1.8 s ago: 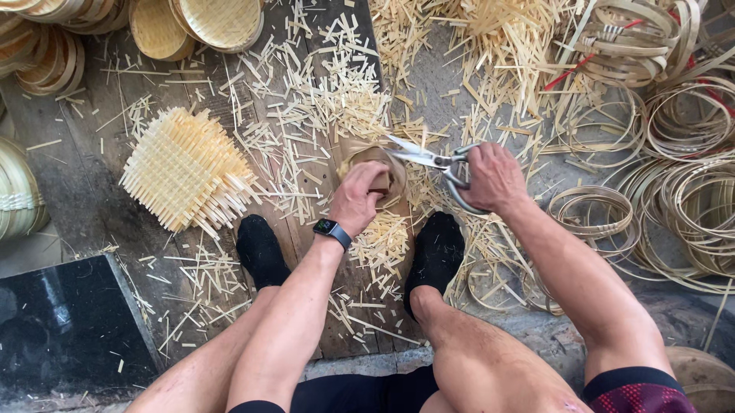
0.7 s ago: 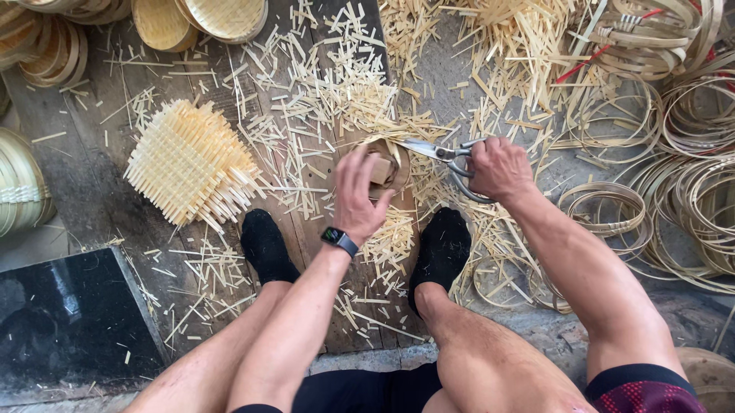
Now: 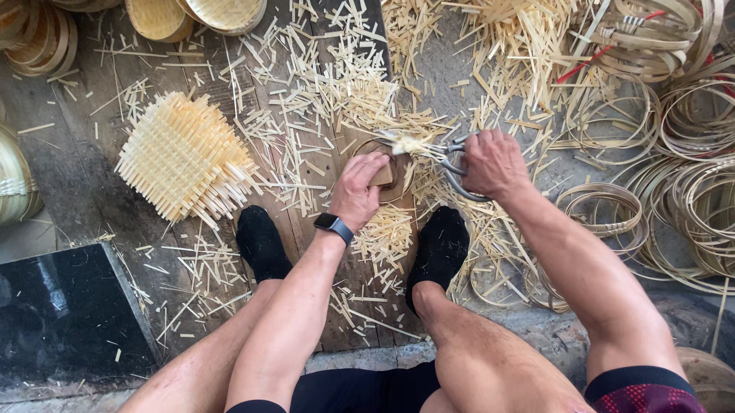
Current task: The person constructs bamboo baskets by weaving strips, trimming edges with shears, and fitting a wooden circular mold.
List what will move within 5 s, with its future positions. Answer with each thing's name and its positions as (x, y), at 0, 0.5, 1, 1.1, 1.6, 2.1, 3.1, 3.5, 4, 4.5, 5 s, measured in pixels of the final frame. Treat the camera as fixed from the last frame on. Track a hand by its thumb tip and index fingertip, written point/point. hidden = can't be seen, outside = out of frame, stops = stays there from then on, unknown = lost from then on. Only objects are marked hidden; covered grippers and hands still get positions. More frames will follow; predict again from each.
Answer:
large metal shears: (442, 154) (452, 153) (511, 109) stops
round wooden mold with block handle: (380, 172) (380, 177) (396, 178) (394, 177) (390, 176) (387, 173) (399, 186) (365, 180) (358, 171) stops
small round woven bamboo tray: (380, 171) (380, 175) (394, 180) (393, 177) (391, 180) (386, 169) hidden hidden hidden hidden hidden
square woven bamboo mat: (181, 156) (181, 156) (181, 156) (181, 156) (181, 156) (181, 156) (181, 156) (181, 156) (182, 147) (186, 132) (200, 118)
left hand: (371, 185)/(386, 158) (369, 186)/(392, 169) (375, 167)/(366, 158) (374, 168)/(364, 161) (366, 182)/(366, 177) (368, 186)/(363, 169) (282, 106)/(311, 124) (300, 151)/(300, 152) (152, 183)/(150, 188) (159, 162)/(139, 163) (239, 147)/(229, 144)
right hand: (470, 162)/(484, 148) (478, 162)/(495, 163) (421, 168)/(427, 163) (414, 165)/(418, 166) (416, 188)/(416, 190) (406, 192)/(424, 168) (417, 186)/(410, 171) (390, 168)/(386, 161) (385, 168)/(380, 161) (383, 170)/(380, 168) (384, 175)/(384, 184)

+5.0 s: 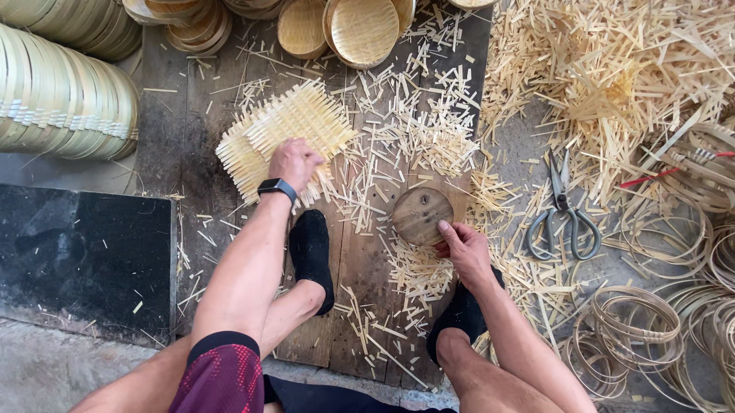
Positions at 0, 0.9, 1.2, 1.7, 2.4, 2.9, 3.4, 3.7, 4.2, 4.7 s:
square woven bamboo mat: (301, 126) (371, 153) stops
square woven bamboo mat: (255, 164) (300, 85) (433, 215) (427, 214) (425, 203) (421, 210) stops
thin bamboo hoop: hidden hidden hidden hidden hidden (661, 314) (603, 262) (515, 293) (454, 303) (441, 249)
left hand: (321, 159)/(313, 154) (319, 157)/(315, 158) (414, 243)/(411, 232) (388, 190)/(393, 193) (401, 200)/(389, 191) (394, 183)/(366, 166) (555, 265)/(562, 243) (504, 246)/(511, 253) (441, 212)/(439, 260) (408, 194)/(425, 210)
right hand: (442, 223)/(436, 232) (480, 211)/(463, 213) (473, 217)/(466, 213) (460, 218)/(460, 216) (466, 212)/(469, 215) (678, 341)/(668, 326) (583, 269)/(588, 265) (531, 268)/(552, 258) (456, 265)/(457, 259) (503, 233)/(478, 240)

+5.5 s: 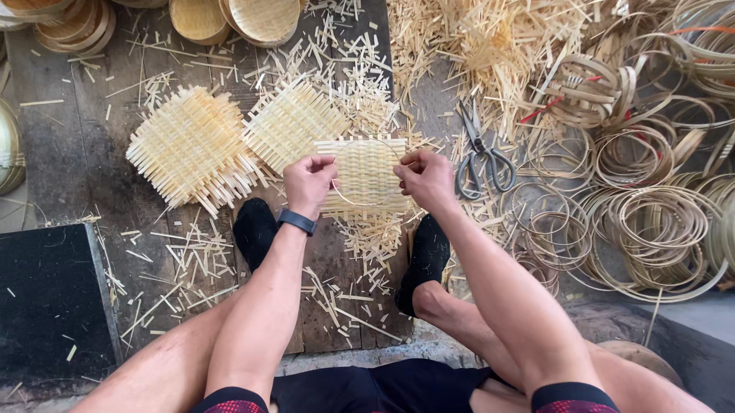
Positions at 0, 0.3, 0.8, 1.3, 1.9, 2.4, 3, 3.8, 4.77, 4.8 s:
large metal shears: (479, 147) (479, 147) (479, 147) (479, 147) (479, 147) (479, 147) (479, 147) (471, 194) (440, 171) (440, 170)
round wooden mold with block handle: hidden hidden hidden hidden hidden hidden (374, 151) (381, 158) (385, 164) (385, 164)
square woven bamboo mat: (362, 176) (362, 176) (362, 176) (362, 176) (371, 174) (366, 173) (369, 149) (380, 151) (384, 159) (384, 159)
thin bamboo hoop: (367, 178) (360, 179) (361, 180) (359, 184) (370, 178) (365, 179) (373, 151) (380, 156) (385, 163) (385, 163)
left hand: (334, 164)/(334, 159) (328, 173)/(327, 166) (333, 179)/(327, 172) (334, 174)/(328, 174) (367, 142)/(369, 143) (365, 145)/(358, 155) (377, 173)/(382, 174) (393, 176)/(379, 146) (396, 180)/(379, 148) (400, 180)/(372, 149)
right hand: (396, 169)/(399, 165) (388, 173)/(391, 168) (389, 174)/(394, 170) (386, 177)/(393, 173) (368, 198)/(368, 216) (387, 159)/(390, 170) (514, 158)/(525, 161) (461, 214)/(477, 215) (451, 178)/(468, 177) (450, 178)/(468, 175)

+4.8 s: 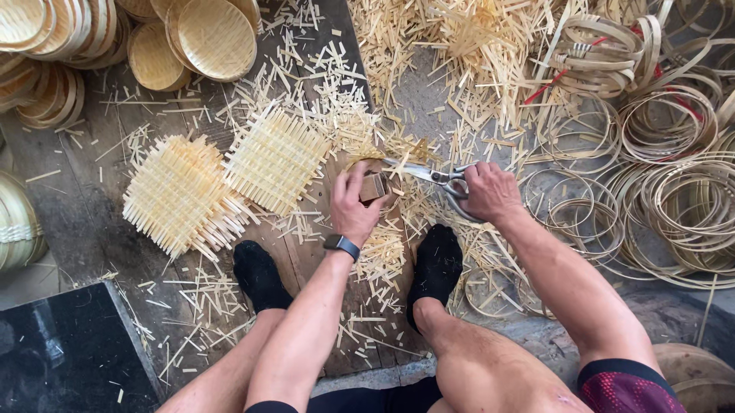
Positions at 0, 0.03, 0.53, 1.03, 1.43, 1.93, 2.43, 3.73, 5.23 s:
large metal shears: (439, 178) (437, 178) (429, 172) (424, 169) (417, 168) (425, 172) (427, 171) (470, 132) (470, 132)
round wooden mold with block handle: (371, 185) (371, 184) (375, 184) (372, 187) (367, 187) (367, 191) (365, 189) (384, 206) (391, 210)
square woven bamboo mat: (371, 178) (371, 177) (374, 177) (372, 183) (367, 182) (367, 187) (365, 186) (383, 206) (357, 216)
thin bamboo hoop: (371, 184) (371, 183) (374, 183) (372, 187) (367, 186) (367, 190) (365, 189) (383, 206) (357, 216)
left hand: (387, 199)/(362, 168) (390, 198)/(354, 171) (387, 199)/(369, 176) (374, 201)/(379, 176) (378, 201)/(360, 175) (368, 209)/(371, 176) (376, 202)/(364, 172) (361, 193)/(353, 184) (339, 185)/(344, 202)
right hand: (452, 184)/(473, 179) (450, 185)/(472, 177) (446, 183)/(466, 171) (452, 175)/(465, 167) (439, 178)/(457, 169) (452, 175)/(466, 169) (456, 179)/(466, 171) (405, 190)/(409, 181) (401, 208)/(400, 208)

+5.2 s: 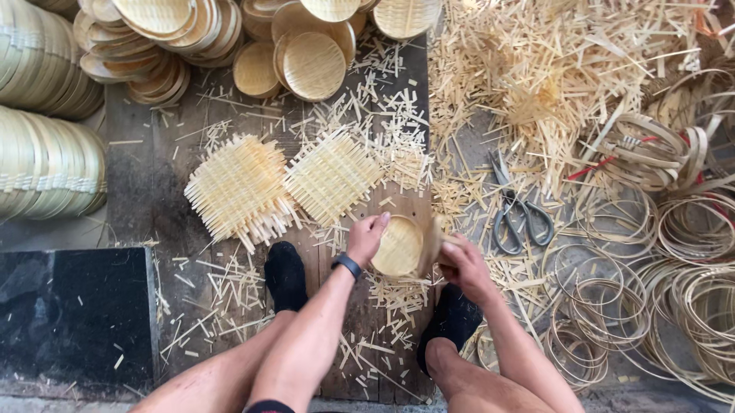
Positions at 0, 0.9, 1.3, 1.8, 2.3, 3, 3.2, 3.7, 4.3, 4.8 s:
round wooden mold with block handle: (433, 245) (405, 235) hidden hidden hidden hidden hidden hidden hidden hidden
square woven bamboo mat: (333, 177) (330, 170) (392, 206) (396, 223) (402, 221) stops
thin bamboo hoop: hidden hidden hidden hidden (607, 277) (459, 260) (452, 291) (435, 289) (419, 264) (415, 258)
left hand: (387, 214)/(386, 231) (322, 198)/(305, 221) (362, 226)/(361, 216) (368, 239)/(366, 228) (367, 218)/(343, 199) (444, 234)/(452, 240) (422, 224)/(442, 251) (395, 208)/(415, 256) (413, 220)/(407, 233) (383, 201)/(381, 219)
right hand: (444, 245)/(441, 246) (417, 269)/(432, 232) (429, 227)/(419, 231) (422, 235)/(424, 225) (568, 263)/(581, 263) (463, 249)/(475, 231) (443, 258)/(446, 244) (424, 253)/(431, 250) (448, 230)/(459, 257) (449, 241)/(439, 248)

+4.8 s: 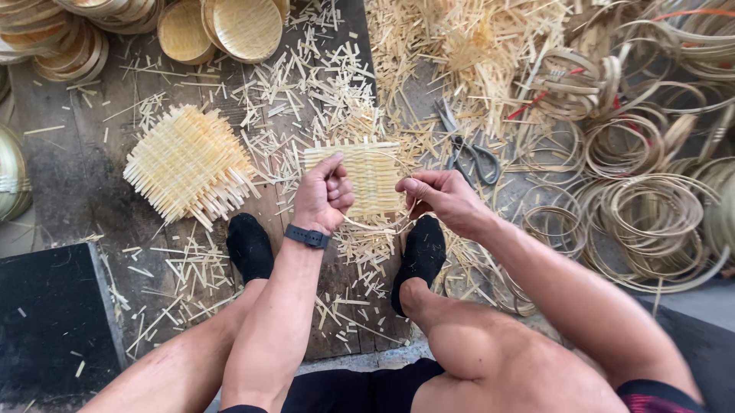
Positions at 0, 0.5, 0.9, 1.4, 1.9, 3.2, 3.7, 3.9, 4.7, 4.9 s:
large metal shears: (458, 141) (458, 141) (458, 141) (458, 141) (458, 141) (458, 141) (458, 141) (458, 141) (463, 156) (460, 194)
round wooden mold with block handle: hidden hidden hidden hidden hidden hidden hidden (366, 144) (366, 160) (359, 164)
square woven bamboo mat: (355, 180) (355, 180) (355, 180) (355, 180) (355, 180) (379, 170) (371, 173) (369, 139) (368, 148) (361, 154)
thin bamboo hoop: (377, 204) (366, 178) (357, 180) (360, 178) (371, 168) (374, 174) (367, 174) (366, 144) (366, 159) (359, 163)
left hand: (336, 154)/(336, 172) (336, 168)/(330, 164) (330, 179)/(323, 176) (331, 179)/(327, 173) (343, 158)/(334, 158) (380, 139)/(372, 150) (375, 156)/(369, 140) (370, 171)/(373, 159) (361, 179)/(370, 153) (358, 182)/(362, 156)
right hand: (407, 181)/(398, 191) (398, 164)/(404, 163) (384, 170)/(387, 165) (391, 167)/(392, 162) (399, 159)/(404, 153) (404, 152)/(408, 161) (442, 130)/(444, 143) (525, 124)/(529, 127) (467, 194)/(477, 184) (457, 218)/(467, 215)

